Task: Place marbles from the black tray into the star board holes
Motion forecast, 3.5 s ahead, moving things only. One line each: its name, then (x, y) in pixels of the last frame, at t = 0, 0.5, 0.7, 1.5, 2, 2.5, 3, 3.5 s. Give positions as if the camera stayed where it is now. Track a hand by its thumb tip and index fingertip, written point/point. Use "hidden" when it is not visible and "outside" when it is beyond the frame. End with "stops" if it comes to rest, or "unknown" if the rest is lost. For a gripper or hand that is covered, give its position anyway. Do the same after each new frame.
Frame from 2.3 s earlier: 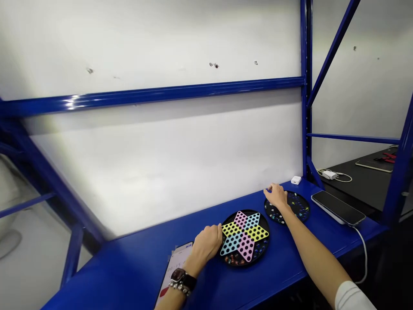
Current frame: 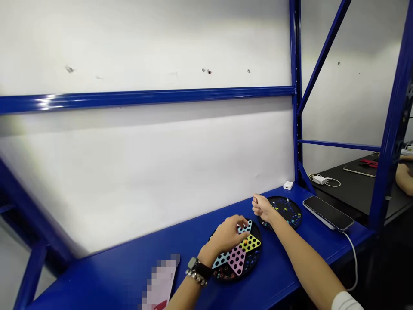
left hand: (247, 231)/(248, 226) (242, 212)/(244, 213) (240, 211)/(243, 210) (214, 252)/(213, 260) (232, 218)/(231, 223) (236, 238)/(241, 234) (263, 269)/(262, 253) (262, 263)/(257, 262)
right hand: (252, 192)/(256, 201) (244, 199)/(243, 212) (241, 204)/(244, 213) (245, 203)/(249, 211) (229, 219)/(236, 227) unknown

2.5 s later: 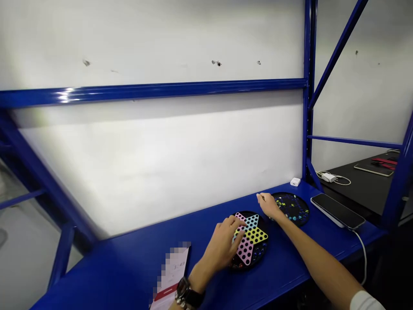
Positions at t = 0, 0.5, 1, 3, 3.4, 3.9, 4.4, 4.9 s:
left hand: (244, 229)/(248, 226) (269, 259)/(268, 244) (268, 253)/(263, 253) (237, 257)/(241, 254) (236, 257)/(236, 258) (265, 237)/(268, 236) (256, 253)/(259, 252) (270, 239)/(271, 239)

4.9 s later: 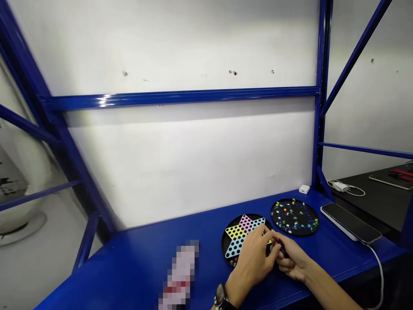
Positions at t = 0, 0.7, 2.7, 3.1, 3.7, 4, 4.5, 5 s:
left hand: (277, 245)/(278, 244) (230, 263)/(233, 267) (232, 247)/(229, 251) (220, 246)/(223, 242) (267, 265)/(268, 262) (229, 252)/(230, 246) (221, 262)/(225, 259) (215, 253)/(221, 252)
right hand: (271, 230)/(274, 246) (284, 215)/(288, 219) (255, 275)/(257, 271) (257, 274)/(255, 268) unknown

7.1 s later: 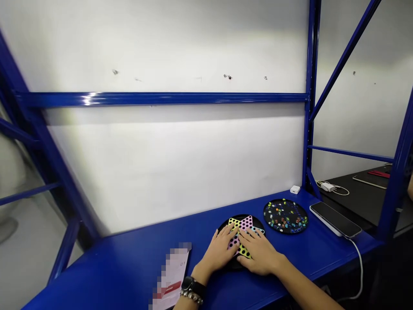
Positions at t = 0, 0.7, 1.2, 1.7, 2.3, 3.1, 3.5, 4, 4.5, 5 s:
right hand: (237, 259)/(236, 236) (266, 219)/(264, 214) (279, 220)/(278, 222) (279, 220)/(277, 222) (282, 222)/(277, 223) (290, 201)/(290, 200) (281, 204)/(283, 215) (273, 222)/(278, 227) (257, 222)/(258, 224) (250, 216)/(252, 217)

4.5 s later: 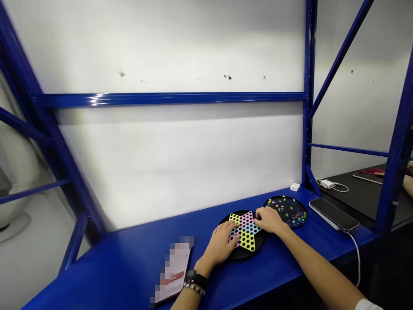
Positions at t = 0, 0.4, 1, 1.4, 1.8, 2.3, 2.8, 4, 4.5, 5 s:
right hand: (256, 218)/(258, 220) (250, 213)/(252, 214) (251, 213)/(251, 215) (294, 215)/(294, 212) (294, 218)/(296, 217) (279, 206)/(280, 210) (256, 218)/(255, 220) (285, 222)/(283, 223) (283, 228)/(282, 225) (293, 231)/(289, 219)

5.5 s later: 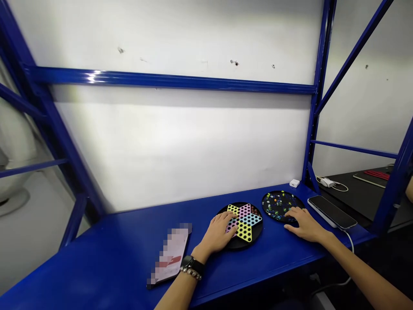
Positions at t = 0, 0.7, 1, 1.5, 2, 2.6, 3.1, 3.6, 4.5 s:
right hand: (285, 225)/(284, 219) (276, 214)/(287, 225) (287, 193)/(296, 205) (298, 211)/(301, 211) (301, 189)/(303, 196) (295, 212)/(295, 212) (278, 197)/(280, 198) (281, 203)/(282, 203) (253, 231)/(254, 226)

